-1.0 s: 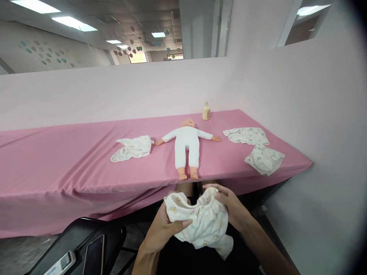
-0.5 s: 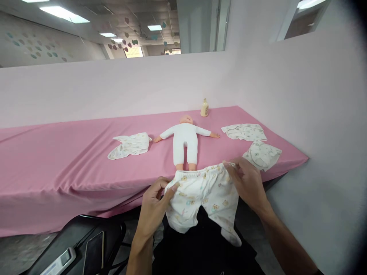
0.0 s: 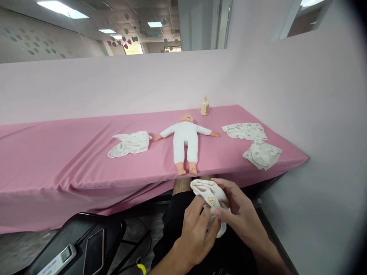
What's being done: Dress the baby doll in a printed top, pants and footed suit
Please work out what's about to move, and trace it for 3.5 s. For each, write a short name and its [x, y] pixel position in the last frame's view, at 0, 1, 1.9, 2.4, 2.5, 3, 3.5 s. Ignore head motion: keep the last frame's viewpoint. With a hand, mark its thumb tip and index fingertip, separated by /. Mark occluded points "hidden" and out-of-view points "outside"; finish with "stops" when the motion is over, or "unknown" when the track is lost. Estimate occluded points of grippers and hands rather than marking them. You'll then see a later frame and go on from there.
white baby pants with yellow prints: [211, 199] [228, 181] [234, 187] [221, 216] [212, 197] [204, 195] [210, 190]
left hand: [217, 218]/[222, 212] [215, 193]/[215, 181] [226, 216]/[230, 192] [211, 204]/[212, 187] [205, 200]/[206, 185] [188, 181]/[195, 177] [206, 199]/[205, 183]
right hand: [212, 205]/[212, 182] [240, 144]/[231, 139] [241, 145]/[239, 142] [231, 221]/[217, 184] [221, 206]/[212, 185] [215, 193]/[210, 188] [218, 183]/[215, 178]

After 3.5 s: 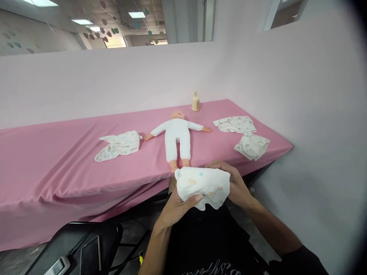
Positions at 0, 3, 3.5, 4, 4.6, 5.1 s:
white baby pants with yellow prints: [203, 186] [105, 136] stops
white baby top with green prints: [235, 124] [218, 80] [191, 110] [185, 114] [168, 136] [199, 137]
right hand: [210, 178]/[207, 174] [223, 60]/[224, 64] [204, 80]/[204, 91] [234, 76]/[234, 90] [178, 130]/[184, 134] [204, 81]/[204, 98]

